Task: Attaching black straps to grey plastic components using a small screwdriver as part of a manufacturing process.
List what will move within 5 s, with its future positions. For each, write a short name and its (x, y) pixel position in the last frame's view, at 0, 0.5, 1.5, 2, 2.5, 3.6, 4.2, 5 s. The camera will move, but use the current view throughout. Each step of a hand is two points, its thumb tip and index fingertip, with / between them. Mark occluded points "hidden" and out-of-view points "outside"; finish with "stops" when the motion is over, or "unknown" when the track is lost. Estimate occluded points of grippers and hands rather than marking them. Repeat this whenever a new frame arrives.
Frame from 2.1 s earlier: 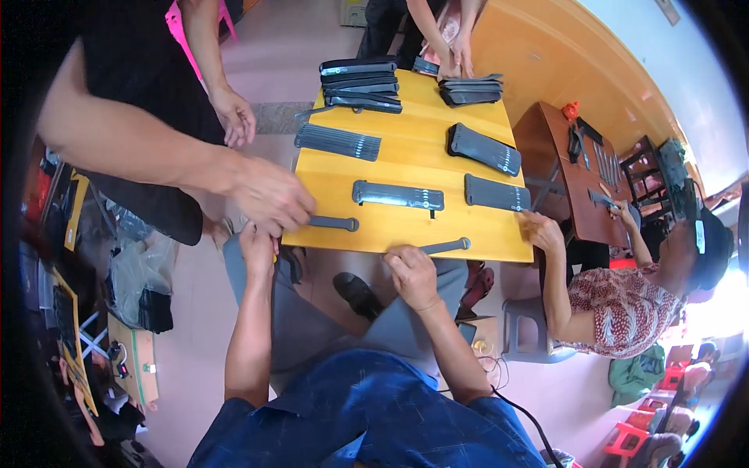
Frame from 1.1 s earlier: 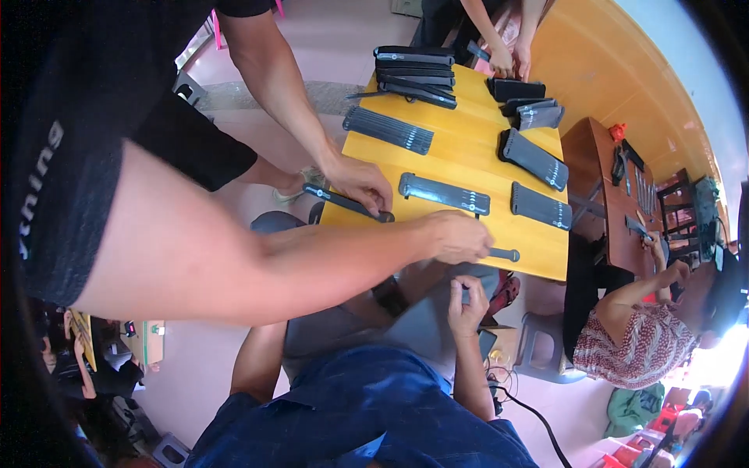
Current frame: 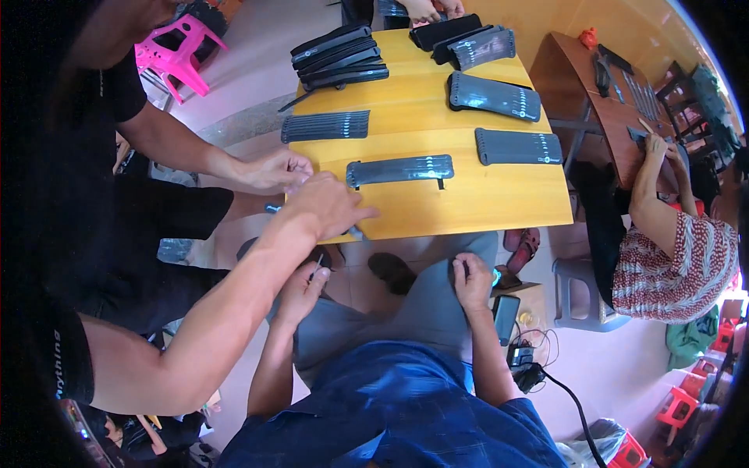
small screwdriver with yellow handle: (315, 269) (372, 303) hidden hidden hidden hidden hidden hidden
left hand: (327, 271)/(326, 281) (383, 306)/(373, 307) (413, 182)/(412, 179) (410, 180)/(410, 175) (416, 174)/(415, 168) (439, 195)/(443, 192) (470, 215)/(478, 215) (456, 222)/(466, 218)

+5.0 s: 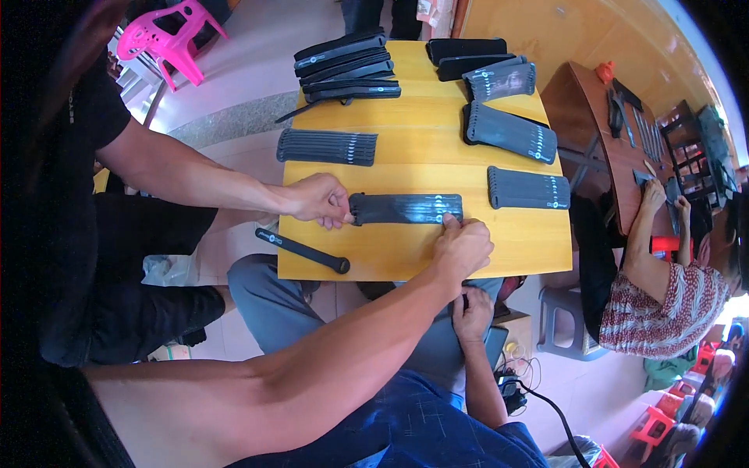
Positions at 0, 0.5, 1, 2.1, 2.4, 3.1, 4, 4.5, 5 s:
left hand: (454, 257)/(465, 253) (456, 259)/(463, 257) (408, 302)/(403, 297) (384, 342)/(375, 339) stops
right hand: (459, 293)/(461, 293) (458, 294)/(460, 293) (457, 294)/(459, 292) (461, 293)/(463, 294) (461, 294)/(463, 294) (450, 251)/(454, 242) (454, 235)/(466, 212) (461, 237)/(467, 223) (464, 236)/(470, 224)

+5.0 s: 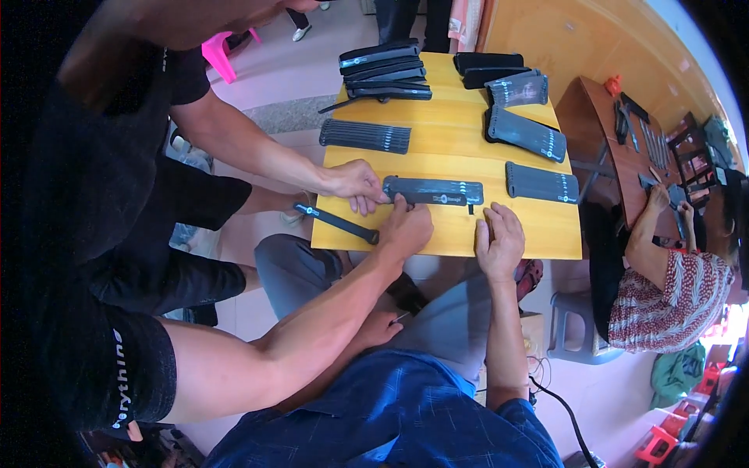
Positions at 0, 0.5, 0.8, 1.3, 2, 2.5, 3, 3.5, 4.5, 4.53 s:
flat pack of dark grey straps: (542, 184) (542, 184) (542, 184) (542, 184) (542, 186) (535, 207) (542, 210) stops
flat pack of dark grey straps: (365, 136) (365, 136) (365, 136) (365, 136) (365, 136) (365, 136) (365, 136) (364, 138) (386, 130) (386, 130)
right hand: (484, 222)/(489, 211) (485, 222)/(490, 212) (484, 221)/(489, 212) (487, 223)/(492, 213) (518, 199)/(526, 186) (521, 210)/(534, 196) (520, 197)/(526, 183) (413, 152)/(399, 139) (539, 209)/(537, 204) (539, 215)/(538, 211)

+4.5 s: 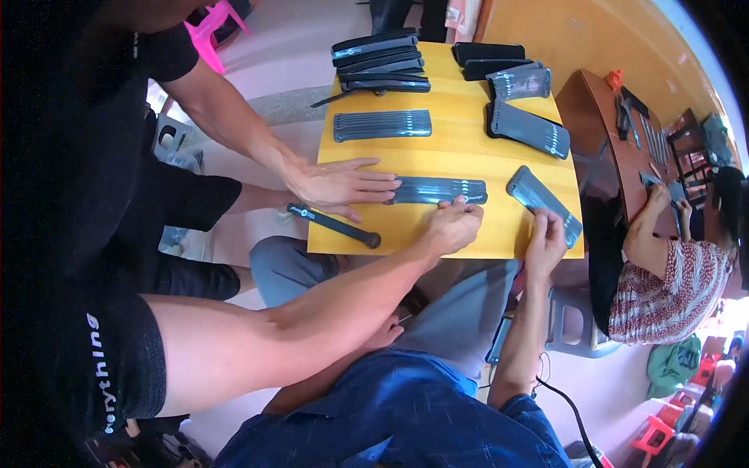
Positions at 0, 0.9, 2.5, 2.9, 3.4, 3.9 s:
right hand: (543, 214)/(541, 210) (530, 223)/(530, 220) (530, 220)/(531, 214) (529, 219)/(530, 213) (398, 226)/(403, 192) (384, 229)/(393, 195)

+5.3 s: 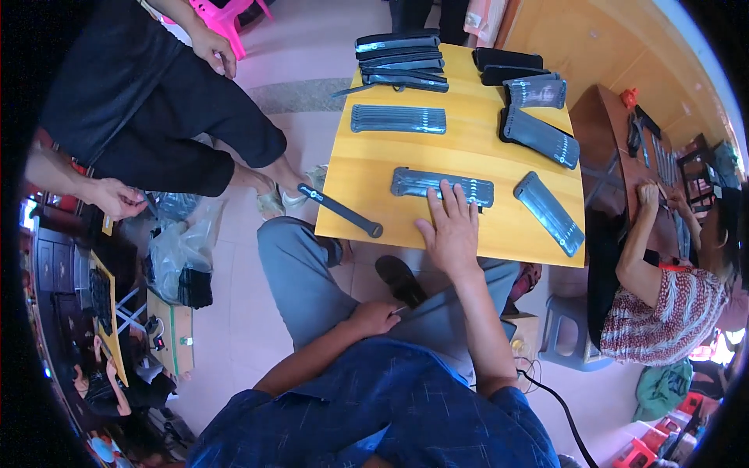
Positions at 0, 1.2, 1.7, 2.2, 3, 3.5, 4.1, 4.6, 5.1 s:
right hand: (419, 222)/(433, 190) (411, 221)/(424, 194) (428, 223)/(443, 201) (453, 226)/(463, 223) (455, 227)/(465, 223) (455, 226)/(464, 222) (455, 226)/(461, 221) (455, 226)/(461, 219) (431, 227)/(438, 221)

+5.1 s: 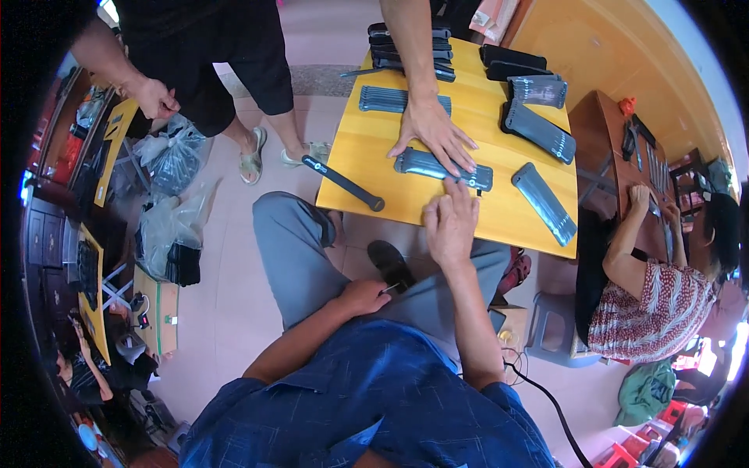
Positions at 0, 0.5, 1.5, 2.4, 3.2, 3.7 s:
left hand: (389, 299)/(381, 294) (389, 298)/(382, 293) (386, 297)/(378, 292) (395, 305)/(393, 300) (395, 311)/(392, 307) (398, 308)/(390, 306)
right hand: (430, 207)/(437, 202) (399, 199)/(406, 192) (382, 199)/(392, 190) (381, 223)/(393, 211) (383, 221)/(395, 212) (389, 211)/(399, 203)

